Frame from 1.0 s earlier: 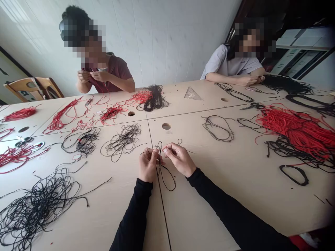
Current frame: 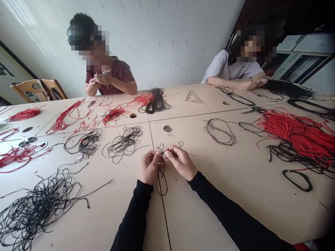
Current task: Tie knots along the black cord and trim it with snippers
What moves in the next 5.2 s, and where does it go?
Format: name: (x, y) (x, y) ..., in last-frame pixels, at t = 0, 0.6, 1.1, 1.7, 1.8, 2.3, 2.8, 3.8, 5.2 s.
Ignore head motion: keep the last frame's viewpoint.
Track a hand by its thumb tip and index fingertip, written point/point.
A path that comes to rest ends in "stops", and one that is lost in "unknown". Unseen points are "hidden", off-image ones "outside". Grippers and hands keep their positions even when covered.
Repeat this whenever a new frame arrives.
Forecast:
black looped cord with knots: (162, 165) (160, 165) (160, 164) (158, 164) (159, 164) (159, 164) (163, 168) (154, 162) (162, 165)
left hand: (162, 151)/(161, 155) (162, 151)/(162, 155) (162, 151)/(162, 154) (157, 150)/(158, 154) (157, 148)/(159, 154) (161, 151)/(160, 154) (169, 158)/(166, 167) (155, 150)/(152, 155) (166, 153)/(163, 154)
right hand: (166, 152)/(164, 154) (165, 152)/(164, 154) (167, 149)/(163, 152) (165, 152)/(163, 155) (165, 151)/(164, 155) (169, 149)/(167, 151) (164, 154)/(162, 156) (203, 131)/(202, 131) (168, 150)/(168, 157)

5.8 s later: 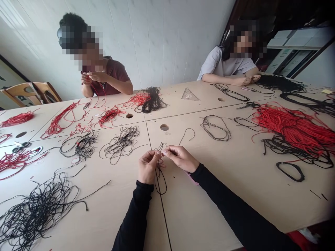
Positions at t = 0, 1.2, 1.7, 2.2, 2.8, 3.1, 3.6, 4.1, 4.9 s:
left hand: (162, 152)/(161, 154) (160, 151)/(157, 153) (162, 152)/(160, 153) (161, 152)/(152, 150) (163, 152)/(157, 150) (163, 153)/(158, 150) (163, 151)/(161, 152) (159, 150)/(157, 152) (163, 152)/(162, 150)
right hand: (164, 152)/(165, 159) (165, 151)/(162, 149) (163, 150)/(162, 151) (163, 150)/(161, 150) (164, 151)/(163, 149) (164, 150)/(163, 148) (164, 151)/(163, 148) (162, 154)/(160, 149) (163, 152)/(165, 148)

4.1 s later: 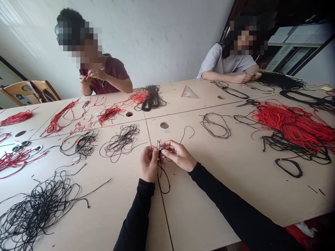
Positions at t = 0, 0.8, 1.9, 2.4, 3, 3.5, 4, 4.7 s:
black looped cord with knots: (160, 162) (162, 163) (162, 164) (157, 162) (153, 159) (158, 160) (155, 160) (153, 160)
left hand: (159, 147)/(157, 150) (163, 150)/(162, 148) (163, 149)/(161, 151) (155, 146)/(153, 149) (147, 145)/(147, 148) (152, 145)/(152, 149) (150, 146)/(151, 148) (152, 147)/(152, 152)
right hand: (162, 151)/(161, 147) (163, 150)/(165, 146) (164, 149)/(166, 145) (164, 151)/(161, 149) (169, 144)/(165, 144) (164, 148)/(162, 152) (163, 148)/(160, 150) (164, 155)/(162, 150)

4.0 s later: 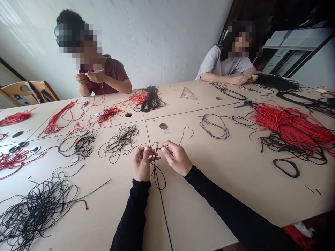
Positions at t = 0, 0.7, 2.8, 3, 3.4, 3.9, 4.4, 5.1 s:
left hand: (149, 146)/(150, 149) (152, 147)/(151, 153) (153, 147)/(152, 153) (153, 146)/(152, 152) (153, 146)/(152, 152) (153, 147)/(153, 150) (156, 148)/(156, 151) (158, 149)/(158, 153)
right hand: (162, 149)/(160, 151) (164, 156)/(161, 151) unknown

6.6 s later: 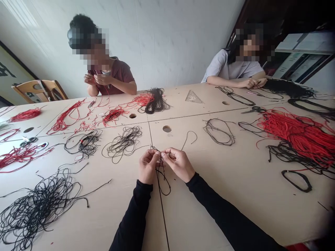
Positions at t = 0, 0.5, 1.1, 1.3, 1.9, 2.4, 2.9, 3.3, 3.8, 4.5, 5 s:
left hand: (160, 152)/(158, 154) (161, 152)/(160, 155) (166, 154)/(164, 158) (166, 155)/(163, 159) (164, 154)/(163, 158) (164, 153)/(165, 158) (168, 156)/(167, 161) (169, 156)/(170, 162) (168, 155)/(169, 162) (161, 152)/(160, 155) (161, 151)/(161, 156)
right hand: (162, 154)/(161, 157) (163, 151)/(163, 156) (164, 150)/(164, 156) (163, 151)/(164, 158) (163, 150)/(164, 156) (165, 149)/(164, 153) (165, 151)/(165, 154) (165, 148)/(167, 151) (169, 145)/(167, 146) (165, 152)/(163, 154) (166, 151)/(166, 154)

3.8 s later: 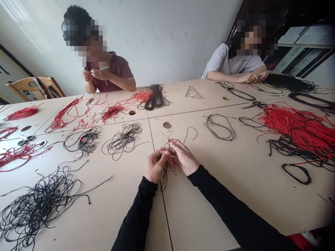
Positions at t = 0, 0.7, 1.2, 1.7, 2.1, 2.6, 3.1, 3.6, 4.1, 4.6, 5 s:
black looped cord with knots: (166, 164) (163, 159) (165, 158) (161, 159) (160, 160) (161, 160) (161, 158) (165, 156) (166, 155) (165, 156) (161, 159)
left hand: (169, 151)/(170, 158) (161, 147)/(161, 151) (162, 147)/(162, 152) (156, 145)/(155, 152) (153, 144)/(155, 152) (161, 148)/(159, 151) (164, 150)/(163, 153) (166, 150)/(164, 153) (166, 150)/(166, 154) (165, 150)/(165, 154) (161, 148)/(161, 152)
right hand: (170, 141)/(168, 142) (166, 148)/(163, 150) (167, 147)/(167, 150) (165, 146)/(164, 150) (164, 148)/(163, 153) (164, 149)/(163, 152) (166, 147)/(165, 151) (167, 145)/(167, 150) (168, 144)/(167, 149) (168, 144)/(166, 149) (164, 149)/(163, 156)

